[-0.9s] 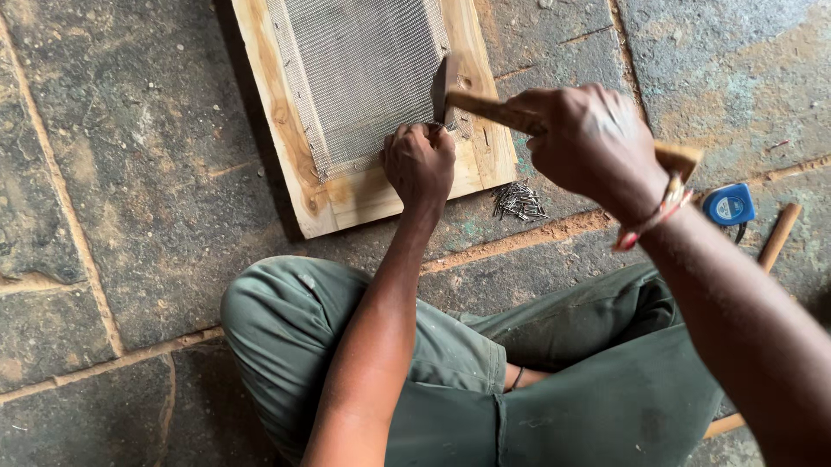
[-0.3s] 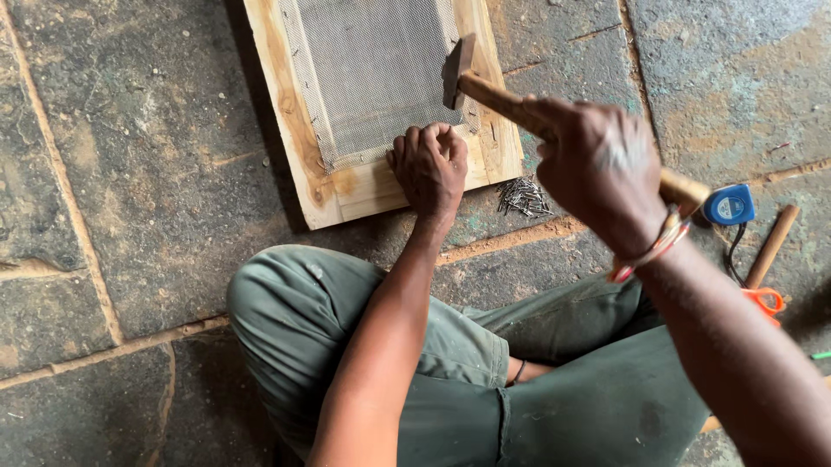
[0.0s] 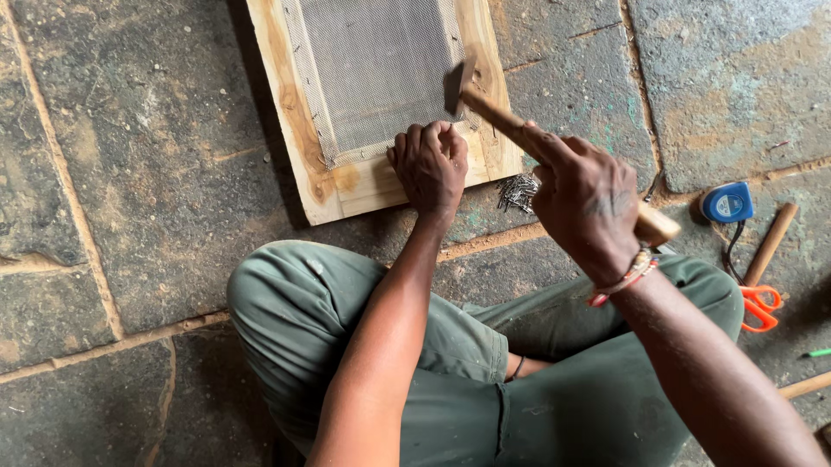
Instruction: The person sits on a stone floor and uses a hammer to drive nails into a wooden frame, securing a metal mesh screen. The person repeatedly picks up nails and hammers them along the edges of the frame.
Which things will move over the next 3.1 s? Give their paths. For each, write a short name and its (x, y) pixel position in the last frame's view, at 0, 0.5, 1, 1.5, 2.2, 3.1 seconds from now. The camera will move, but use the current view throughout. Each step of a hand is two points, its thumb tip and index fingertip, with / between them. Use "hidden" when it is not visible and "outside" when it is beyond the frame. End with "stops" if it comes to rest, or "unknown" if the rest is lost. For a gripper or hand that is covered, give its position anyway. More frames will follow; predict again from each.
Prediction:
wooden-handled hammer: (525, 135) (529, 139) (510, 149) (520, 144) (517, 147) (523, 139)
left hand: (451, 132)/(443, 136) (437, 129)/(431, 133) (389, 121)/(368, 107) (391, 119)/(371, 106) (392, 120)/(375, 105) (396, 121)/(379, 106)
right hand: (544, 164)/(529, 127) (549, 170)/(542, 137) (531, 175)/(521, 147) (535, 187)/(527, 152) (550, 155)/(518, 132) (556, 155)/(522, 126)

